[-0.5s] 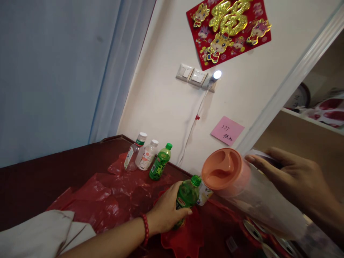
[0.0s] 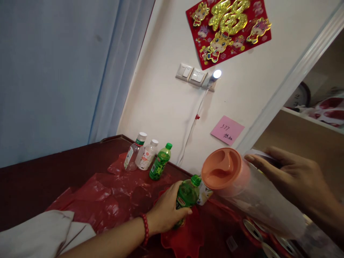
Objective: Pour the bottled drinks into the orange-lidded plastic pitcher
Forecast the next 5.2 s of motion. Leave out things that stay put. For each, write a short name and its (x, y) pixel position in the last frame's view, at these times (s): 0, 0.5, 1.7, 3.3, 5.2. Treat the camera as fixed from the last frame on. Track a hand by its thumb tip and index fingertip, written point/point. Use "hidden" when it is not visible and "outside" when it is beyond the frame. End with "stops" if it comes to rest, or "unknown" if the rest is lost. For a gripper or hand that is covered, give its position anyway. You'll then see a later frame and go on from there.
clear plastic pitcher with orange lid: (251, 194) (251, 194) (250, 195) hidden (272, 237)
left hand: (188, 212)/(189, 185) (188, 212)/(189, 184) (188, 211)/(189, 184) (192, 205)/(190, 180) (191, 207)/(189, 181)

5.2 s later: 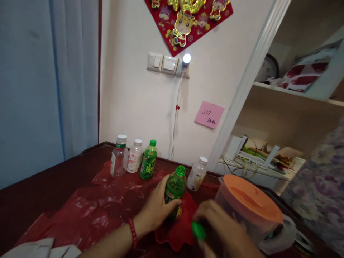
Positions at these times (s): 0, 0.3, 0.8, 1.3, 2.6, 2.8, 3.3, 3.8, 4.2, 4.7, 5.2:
green bottle cap: (198, 230) (185, 165) (180, 166) (179, 167) (179, 167) (179, 166) (180, 166) (181, 167) (178, 168) stops
right hand: (200, 239)/(194, 231) (189, 170)/(178, 166) (181, 170)/(172, 170) (180, 170)/(175, 167) (173, 170)/(177, 167) (170, 169)/(181, 167) (181, 166)/(181, 172) (183, 171)/(173, 169) (180, 171)/(171, 170) (180, 172)/(173, 172) (178, 173)/(174, 167)

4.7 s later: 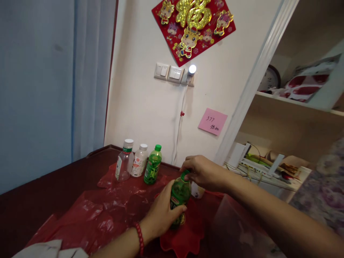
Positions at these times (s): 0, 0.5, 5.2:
green plastic tea bottle: (180, 199) (179, 199) (185, 170)
green plastic tea bottle: (153, 166) (153, 166) (197, 211)
green bottle cap: (186, 173) (185, 174) (190, 154)
green bottle cap: (158, 147) (158, 147) (200, 179)
left hand: (182, 207)/(182, 180) (182, 208)/(183, 181) (198, 189)/(193, 167)

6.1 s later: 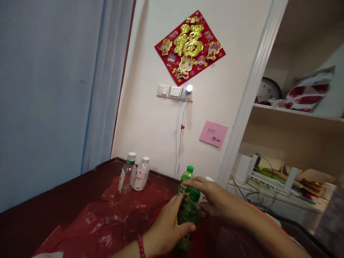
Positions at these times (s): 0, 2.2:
right hand: (199, 204)/(184, 188) (278, 226)/(272, 231)

